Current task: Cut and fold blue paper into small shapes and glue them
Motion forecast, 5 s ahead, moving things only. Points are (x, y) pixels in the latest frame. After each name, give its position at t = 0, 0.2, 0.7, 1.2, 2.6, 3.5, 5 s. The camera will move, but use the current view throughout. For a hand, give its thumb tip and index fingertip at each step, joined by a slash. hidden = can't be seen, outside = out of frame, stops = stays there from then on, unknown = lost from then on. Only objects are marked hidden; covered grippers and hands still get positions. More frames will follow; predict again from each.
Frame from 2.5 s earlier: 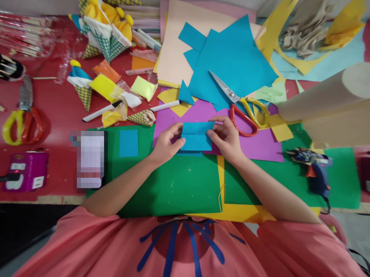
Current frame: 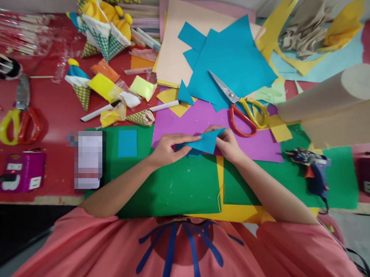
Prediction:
small blue folding paper: (204, 142) (205, 142) (201, 150) (203, 144) (200, 143) (201, 139) (201, 140)
left hand: (192, 147)/(200, 139) (193, 145)/(196, 145) (194, 145)/(192, 147) (193, 142)/(190, 145) (192, 142)/(190, 146) (194, 145)/(195, 137) (193, 140)/(199, 135)
right hand: (205, 135)/(205, 140) (204, 137)/(203, 139) (199, 147)/(196, 147) (203, 139)/(202, 140) (198, 142)/(201, 144) (198, 137)/(201, 143) (201, 139)/(204, 130)

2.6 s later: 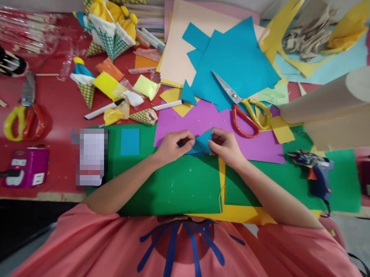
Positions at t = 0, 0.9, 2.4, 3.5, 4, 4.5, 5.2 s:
left hand: (195, 141)/(192, 145) (197, 145)/(198, 136) (196, 140)/(202, 134) (190, 140)/(202, 135) (195, 139)/(197, 135) stops
right hand: (201, 142)/(204, 143) (201, 136)/(203, 143) (203, 138)/(206, 130) (202, 138)/(201, 137) (203, 137)/(202, 135) (205, 135)/(204, 135) (207, 134)/(206, 136)

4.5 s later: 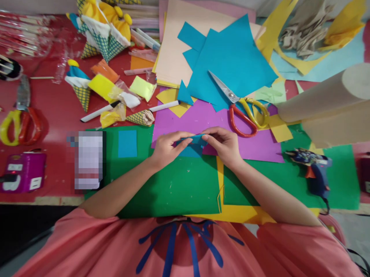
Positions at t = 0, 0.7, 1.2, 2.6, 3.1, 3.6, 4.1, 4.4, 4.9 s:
left hand: (192, 140)/(194, 136) (192, 139)/(195, 137) (192, 142)/(192, 146) (191, 141)/(194, 136) (192, 142)/(193, 139) (193, 145)/(193, 144) (194, 147)/(196, 147) (197, 149)/(196, 138) (193, 145)/(195, 139)
right hand: (202, 136)/(202, 135) (203, 134)/(204, 136) (201, 137)/(200, 139) (203, 137)/(198, 132) (201, 140)/(198, 132) (199, 142)/(199, 126) (197, 146)/(199, 125) (197, 145)/(200, 135) (200, 142)/(198, 136)

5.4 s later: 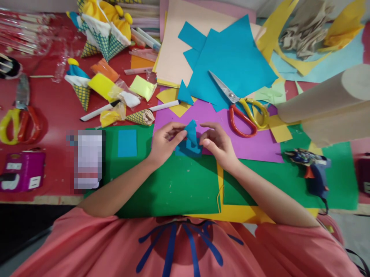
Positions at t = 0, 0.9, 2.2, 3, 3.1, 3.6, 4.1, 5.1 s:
small blue folding paper: (191, 135) (194, 137) (193, 144) (193, 133) (194, 132) (195, 134) (197, 135) (194, 142)
left hand: (188, 132)/(187, 129) (195, 146)/(193, 122) (189, 139)/(191, 130) (184, 137)/(185, 136) (185, 139)/(187, 138) (193, 142)/(197, 132) (194, 141)/(194, 137) (194, 145)/(191, 147)
right hand: (201, 142)/(200, 126) (201, 139)/(199, 129) (199, 143)/(199, 150) (197, 144)/(198, 130) (197, 143)/(199, 131) (199, 141)/(199, 135) (199, 141)/(201, 132) (197, 145)/(194, 145)

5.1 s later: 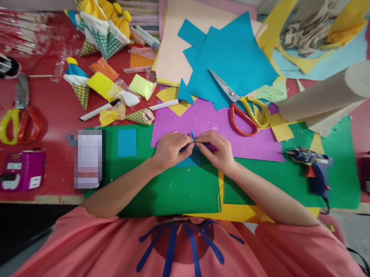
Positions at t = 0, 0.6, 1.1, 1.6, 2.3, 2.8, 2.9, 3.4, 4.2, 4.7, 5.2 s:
left hand: (194, 144)/(192, 146) (194, 147)/(193, 144) (188, 134)/(186, 135) (190, 134)/(192, 136) (192, 139)/(186, 141) (197, 145)/(194, 131) (197, 145)/(194, 136) (195, 141)/(191, 134) (193, 141)/(193, 137) (192, 141)/(188, 140) (192, 140)/(185, 144)
right hand: (198, 144)/(195, 144) (199, 145)/(196, 146) (204, 138)/(204, 127) (199, 139)/(202, 145) (200, 140)/(198, 142) (198, 141)/(197, 143) (200, 140)/(197, 142) (196, 147)/(200, 134) (196, 142)/(196, 141) (193, 147)/(198, 145) (196, 142)/(198, 144)

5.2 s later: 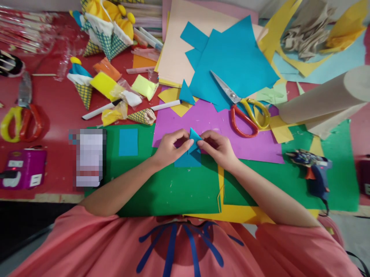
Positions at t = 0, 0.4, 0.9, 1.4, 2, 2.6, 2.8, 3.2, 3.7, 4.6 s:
small blue folding paper: (194, 140) (194, 140) (194, 141) (195, 140) (195, 138) (195, 142) (195, 143) (199, 142) (200, 140) (200, 147)
left hand: (193, 140)/(187, 144) (193, 140)/(187, 144) (196, 142)/(191, 146) (196, 143)/(195, 144) (194, 138)/(187, 146) (193, 138)/(191, 132) (194, 138)/(192, 131) (195, 140)/(194, 139) (195, 143)/(194, 143) (195, 143)/(194, 143)
right hand: (197, 142)/(199, 144) (199, 140)/(200, 144) (198, 142)/(199, 144) (199, 142)/(200, 144) (202, 138)/(202, 141) (200, 139)/(201, 141) (200, 140)/(201, 143) (197, 143)/(199, 143) (198, 142)/(199, 145) (195, 149)/(196, 151)

